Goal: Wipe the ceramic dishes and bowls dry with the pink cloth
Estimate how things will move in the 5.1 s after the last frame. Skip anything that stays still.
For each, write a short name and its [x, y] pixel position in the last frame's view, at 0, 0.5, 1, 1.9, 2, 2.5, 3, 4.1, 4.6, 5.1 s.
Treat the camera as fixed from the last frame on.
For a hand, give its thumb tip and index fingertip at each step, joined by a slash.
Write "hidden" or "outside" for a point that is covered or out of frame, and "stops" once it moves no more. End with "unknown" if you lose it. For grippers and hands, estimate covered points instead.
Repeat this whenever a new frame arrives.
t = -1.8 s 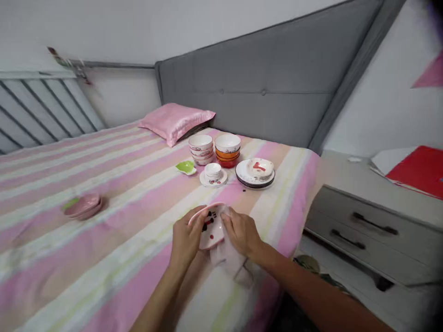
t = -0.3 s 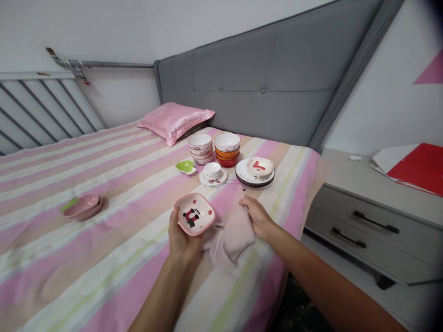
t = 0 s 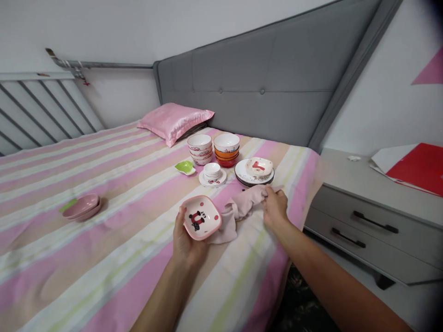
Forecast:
pink square dish with cat picture: [201, 217] [202, 218] [218, 234] [214, 230] [214, 230] [217, 233] [219, 235] hidden [211, 226] [213, 228]
pale pink cloth: [239, 208] [244, 196] [239, 204] [244, 202] [244, 203] [247, 205] [247, 207] [246, 215] [243, 219] [246, 217]
left hand: [186, 205]/[193, 203] [189, 206]/[194, 204] [211, 212]/[217, 210] [207, 211]/[214, 214] [206, 211]/[215, 214] [205, 210]/[214, 216] [208, 212]/[215, 216] unknown
right hand: [266, 184]/[269, 188] [243, 194]/[244, 190] [222, 219]/[214, 216] [218, 225]/[217, 223] [219, 225]/[218, 226] [217, 227]/[209, 228] [219, 224]/[210, 220] [209, 242]/[207, 238] [210, 241]/[207, 239] [222, 222]/[217, 221]

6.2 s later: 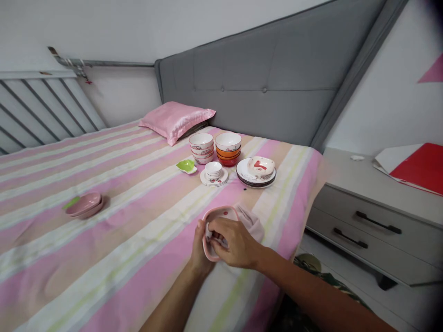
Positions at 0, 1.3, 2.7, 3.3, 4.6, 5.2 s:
pink square dish with cat picture: [217, 231] [187, 213] [146, 216] [176, 209] [215, 249] [213, 241]
pale pink cloth: [248, 223] [236, 236] [218, 215] [228, 213] [236, 234] [236, 235]
left hand: [202, 219]/[218, 224] [163, 206]/[183, 198] [101, 212]/[119, 204] [155, 200]/[169, 194] [216, 215]/[229, 222] unknown
right hand: [217, 241]/[212, 241] [225, 209]/[231, 214] [223, 221]/[227, 217] [239, 194]/[236, 195] [224, 225]/[212, 222] [222, 218]/[219, 220]

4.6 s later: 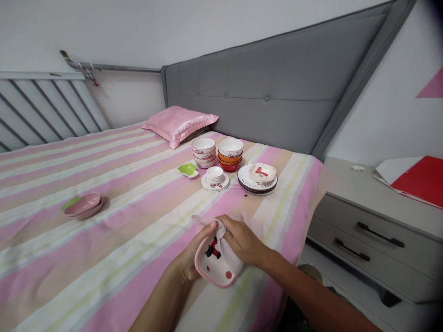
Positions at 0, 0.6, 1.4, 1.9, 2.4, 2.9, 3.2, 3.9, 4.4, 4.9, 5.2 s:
pink square dish with cat picture: [216, 256] [214, 248] [214, 235] [216, 234] [216, 240] [215, 238] [214, 236] [207, 227] [214, 225] [214, 239] [213, 241]
pale pink cloth: [237, 242] [237, 243] [243, 234] [237, 239] [236, 244] [235, 242] [234, 243] [229, 245] [234, 247] [237, 249] [235, 251]
right hand: [225, 232]/[214, 228] [224, 224]/[221, 226] [224, 222]/[219, 218] [227, 216]/[225, 219] [228, 221]/[225, 220] [229, 218]/[226, 220] [228, 218]/[224, 219] [221, 218]/[216, 215] [226, 212]/[221, 210] [227, 222]/[220, 212] [225, 222]/[213, 211]

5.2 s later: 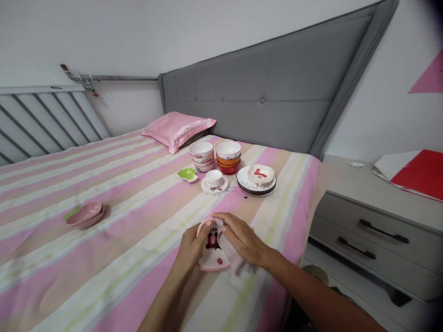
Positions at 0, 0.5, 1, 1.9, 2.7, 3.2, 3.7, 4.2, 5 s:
pink square dish with cat picture: [214, 245] [216, 247] [216, 242] [213, 237] [206, 232] [212, 229] [214, 236] [214, 236] [207, 235]
left hand: [211, 222]/[213, 239] [216, 225]/[219, 238] [211, 223]/[217, 228] [203, 223]/[212, 229] [188, 222]/[201, 225] [201, 218]/[208, 215] [222, 230]/[221, 225] [214, 230]/[215, 224] [192, 221]/[206, 223]
right hand: [224, 226]/[212, 215] [222, 227]/[213, 224] [226, 222]/[220, 225] [228, 221]/[226, 225] [223, 226]/[223, 234] [228, 219]/[228, 225] [229, 226]/[220, 222] [231, 227]/[221, 217] [226, 228]/[223, 230]

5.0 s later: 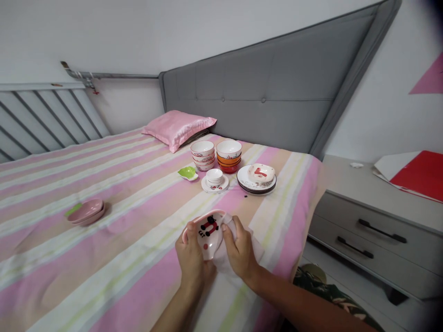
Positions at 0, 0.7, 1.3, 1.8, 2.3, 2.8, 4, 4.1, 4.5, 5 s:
pink square dish with cat picture: [207, 233] [213, 226] [212, 243] [212, 244] [213, 246] [213, 246] [204, 231] [203, 230] [211, 225] [219, 229]
pale pink cloth: [234, 249] [235, 252] [235, 257] [235, 259] [236, 259] [236, 259] [229, 249] [229, 249] [230, 250] [240, 248]
left hand: [192, 219]/[205, 221] [194, 213]/[211, 214] [210, 220]/[217, 227] [211, 219]/[218, 230] [214, 221]/[219, 233] [212, 219]/[217, 230] [189, 214]/[200, 216] [186, 214]/[198, 216] [192, 220]/[202, 214] [215, 226]/[218, 237]
right hand: [225, 226]/[222, 228] [228, 216]/[227, 222] [225, 226]/[222, 216] [222, 226]/[211, 216] [222, 226]/[217, 226] [223, 227]/[217, 225] [222, 227]/[221, 230] [220, 228]/[218, 230] [226, 219]/[221, 223] [233, 214]/[235, 218]

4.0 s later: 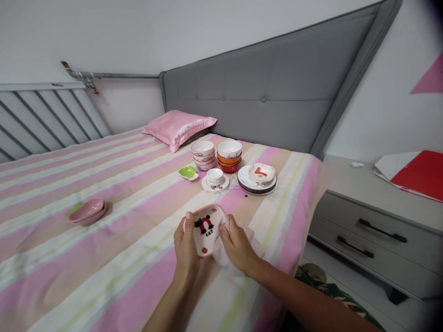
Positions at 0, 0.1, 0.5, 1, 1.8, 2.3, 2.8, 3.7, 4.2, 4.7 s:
pink square dish with cat picture: [206, 230] [204, 229] [213, 223] [220, 228] [198, 209] [207, 211] [220, 213] [265, 168] [263, 170] [260, 172]
pale pink cloth: [230, 248] [230, 248] [231, 249] [241, 247] [228, 250] [235, 250] [235, 250] [241, 248] [240, 247] [233, 250]
left hand: [190, 213]/[202, 215] [188, 213]/[199, 215] [193, 218]/[203, 213] [216, 225]/[219, 236] [202, 215]/[203, 212] [207, 216]/[208, 217] [216, 217]/[218, 223] [231, 238]/[230, 230] [230, 239]/[229, 230] [218, 226]/[217, 222]
right hand: [223, 226]/[222, 229] [221, 227]/[219, 229] [227, 218]/[222, 221] [234, 213]/[236, 217] [218, 227]/[216, 218] [229, 209]/[233, 219] [234, 213]/[245, 224] [274, 173]/[273, 179] unknown

